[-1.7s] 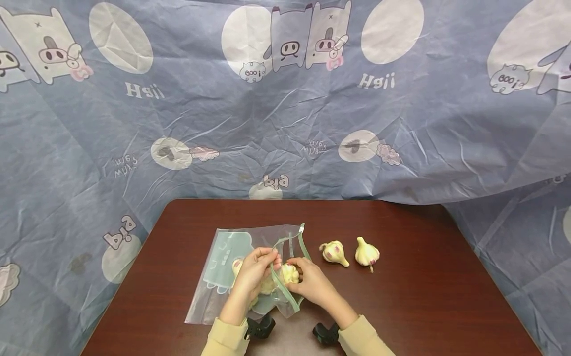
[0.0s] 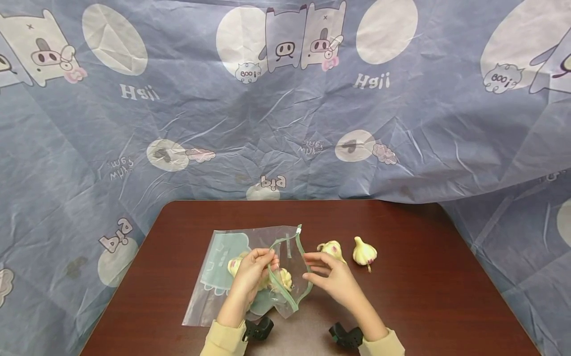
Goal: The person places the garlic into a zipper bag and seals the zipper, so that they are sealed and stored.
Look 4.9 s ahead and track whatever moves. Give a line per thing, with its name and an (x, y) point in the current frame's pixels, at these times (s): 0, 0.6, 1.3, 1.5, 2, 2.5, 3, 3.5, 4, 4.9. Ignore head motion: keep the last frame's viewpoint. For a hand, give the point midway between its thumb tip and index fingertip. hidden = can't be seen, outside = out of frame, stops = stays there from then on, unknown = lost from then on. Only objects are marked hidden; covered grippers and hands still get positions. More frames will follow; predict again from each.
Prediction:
garlic bulb with purple marks: (364, 253) (364, 253) (364, 253) (364, 253) (364, 253) (363, 252) (362, 252) (368, 253) (358, 250) (306, 268)
right hand: (310, 266) (334, 259) (367, 252) (373, 252) (376, 253) (372, 252) (368, 252) (374, 253) (361, 248) (308, 269)

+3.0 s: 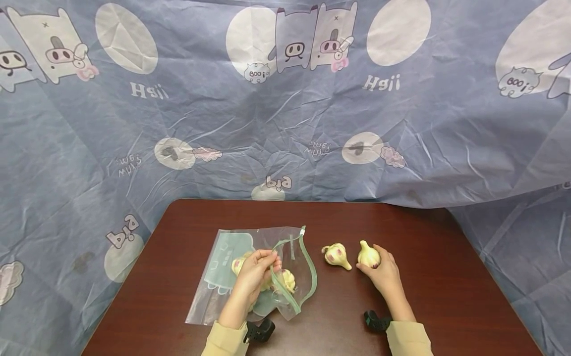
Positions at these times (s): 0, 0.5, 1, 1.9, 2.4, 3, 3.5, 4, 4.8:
garlic bulb with purple marks: (368, 256) (375, 258) (364, 254) (311, 271) (302, 279) (297, 279) (291, 280) stops
right hand: (374, 256) (380, 257) (367, 252) (313, 271) (304, 279) (299, 279) (295, 280) (295, 279) (337, 257)

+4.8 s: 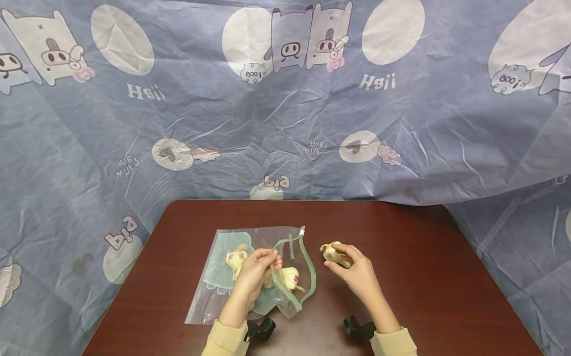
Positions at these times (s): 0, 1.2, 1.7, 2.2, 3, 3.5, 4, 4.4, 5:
garlic bulb with purple marks: (334, 253) (334, 252) (334, 252) (336, 254) (333, 247) (324, 254) (310, 269) (304, 278) (296, 279)
right hand: (335, 255) (342, 247) (338, 248) (340, 250) (337, 245) (328, 252) (313, 266) (306, 276) (299, 277)

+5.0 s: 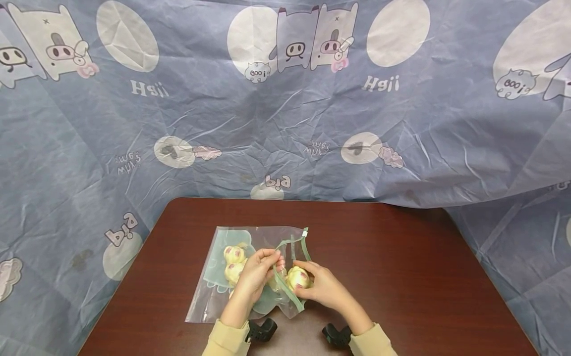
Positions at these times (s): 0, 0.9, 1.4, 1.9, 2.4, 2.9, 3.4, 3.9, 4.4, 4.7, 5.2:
garlic bulb with purple marks: (298, 279) (289, 276) (287, 278) (290, 296) stops
left hand: (286, 254) (288, 254) (287, 254) (288, 254) (288, 255) (293, 258) (299, 261) (306, 269) (311, 277) (303, 270) (295, 245)
right hand: (299, 277) (287, 276) (288, 276) (303, 261) (322, 241) (321, 243) (318, 245) stops

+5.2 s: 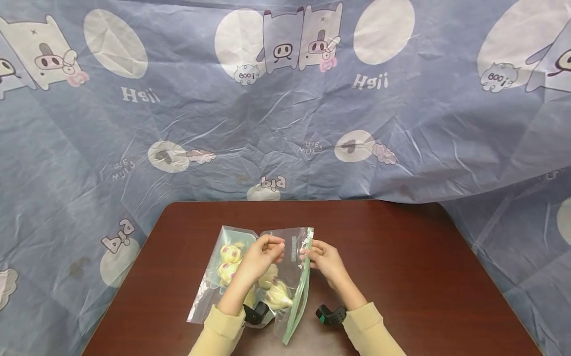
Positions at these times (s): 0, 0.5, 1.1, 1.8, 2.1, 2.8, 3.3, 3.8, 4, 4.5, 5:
left hand: (290, 244) (305, 224) (307, 231) (306, 229) (306, 228) (312, 231) (317, 235) (319, 236) stops
right hand: (311, 247) (309, 247) (309, 247) (307, 273) (306, 284) (311, 290) (313, 295) (315, 298) (314, 287) (326, 241) (323, 243)

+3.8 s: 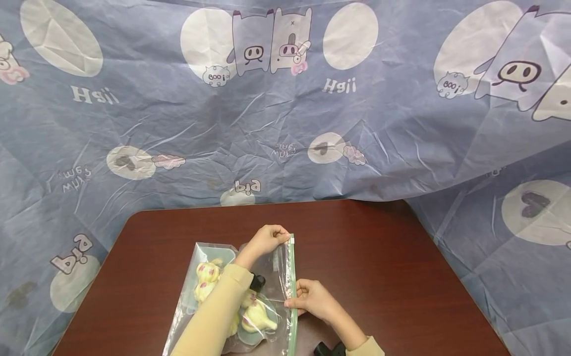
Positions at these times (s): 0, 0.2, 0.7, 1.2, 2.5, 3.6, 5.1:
clear zipper bag with green seal: (235, 297) (235, 296) (235, 297) (235, 298) (235, 292) (237, 292) (259, 285)
left hand: (295, 238) (296, 240) (298, 241) (298, 241) (287, 228) (291, 230) (253, 244)
right hand: (294, 301) (292, 290) (302, 243) (300, 245) (294, 301) (299, 339) (316, 279)

